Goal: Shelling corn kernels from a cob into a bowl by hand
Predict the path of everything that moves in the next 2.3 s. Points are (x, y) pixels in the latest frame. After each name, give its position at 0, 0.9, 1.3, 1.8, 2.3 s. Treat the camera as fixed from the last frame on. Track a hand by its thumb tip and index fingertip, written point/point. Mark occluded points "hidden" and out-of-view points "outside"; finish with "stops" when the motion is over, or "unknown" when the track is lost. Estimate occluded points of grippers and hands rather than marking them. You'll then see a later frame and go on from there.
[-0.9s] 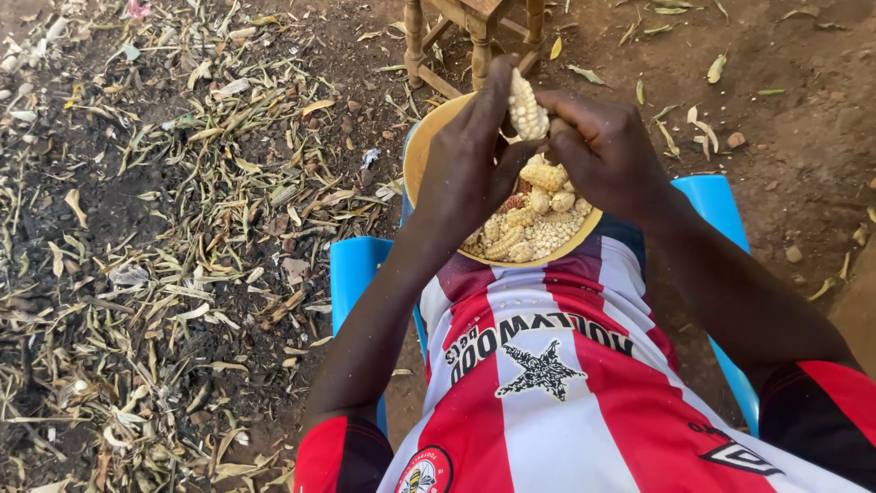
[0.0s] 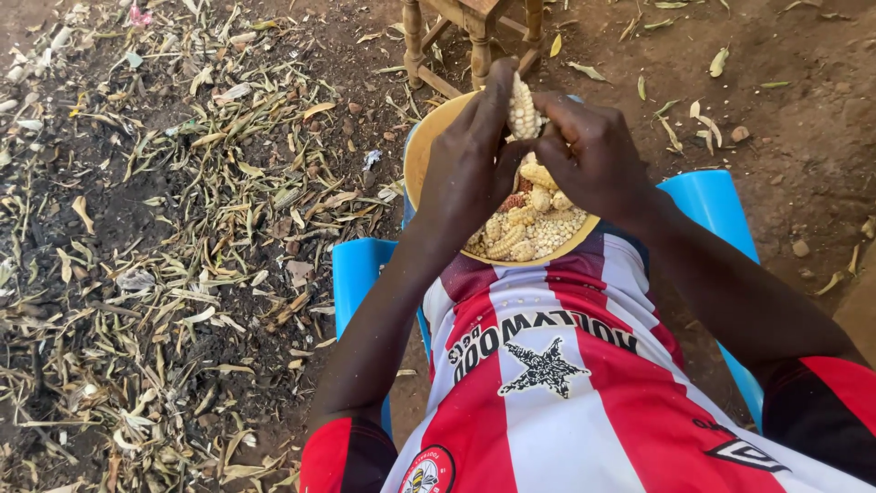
right hand: (546, 130)/(523, 109) (551, 122)/(545, 138) (534, 135)/(543, 139) (554, 120)/(556, 146) (534, 140)/(540, 145)

